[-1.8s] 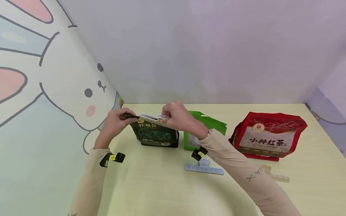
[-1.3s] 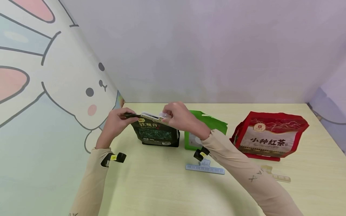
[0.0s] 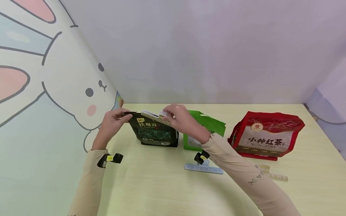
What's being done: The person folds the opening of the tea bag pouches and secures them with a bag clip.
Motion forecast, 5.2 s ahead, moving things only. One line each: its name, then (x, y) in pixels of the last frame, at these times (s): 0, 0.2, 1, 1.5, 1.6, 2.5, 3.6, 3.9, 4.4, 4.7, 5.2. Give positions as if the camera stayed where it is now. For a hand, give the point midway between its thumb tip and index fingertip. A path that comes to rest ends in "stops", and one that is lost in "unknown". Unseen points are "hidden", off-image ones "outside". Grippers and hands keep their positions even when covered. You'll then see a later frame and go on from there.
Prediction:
white bag clip: (158, 118) (158, 118) (160, 120) (166, 120) stops
left hand: (130, 115) (129, 115) (127, 112) (128, 106) (128, 105) (140, 101) (158, 101) (162, 101) (171, 101) (176, 103) (182, 105)
right hand: (161, 117) (161, 116) (167, 115) (170, 111) (171, 110) (184, 109) (201, 109) (205, 109) (211, 111) (214, 112) (215, 115)

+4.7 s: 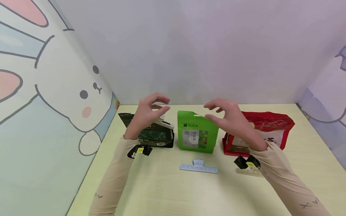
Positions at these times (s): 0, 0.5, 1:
left hand: (169, 104) (176, 106) (183, 109)
right hand: (206, 112) (207, 115) (209, 120)

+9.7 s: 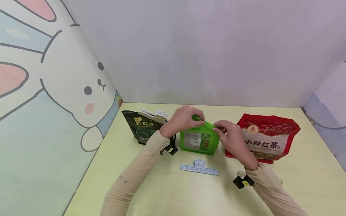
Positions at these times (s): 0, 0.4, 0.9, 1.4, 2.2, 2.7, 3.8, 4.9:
right hand: (215, 128) (215, 129) (211, 127) (213, 127) (217, 129) (217, 129) (221, 131) (220, 139)

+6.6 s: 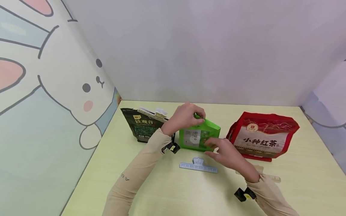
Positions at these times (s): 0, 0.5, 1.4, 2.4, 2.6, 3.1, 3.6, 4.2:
right hand: (206, 153) (201, 157) (198, 164) (200, 168) (199, 168) (197, 168) (199, 169) (201, 166)

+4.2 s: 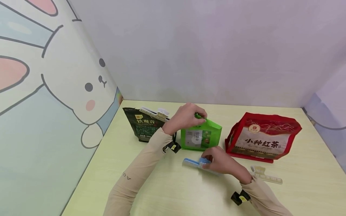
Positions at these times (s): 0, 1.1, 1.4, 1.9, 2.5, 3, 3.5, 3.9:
blue bag clip: (203, 165) (208, 158) (209, 155) (211, 151) (213, 148) (216, 139) (218, 132) (220, 124)
right hand: (202, 166) (209, 161) (210, 158) (213, 154) (216, 150) (221, 142) (224, 136) (227, 128)

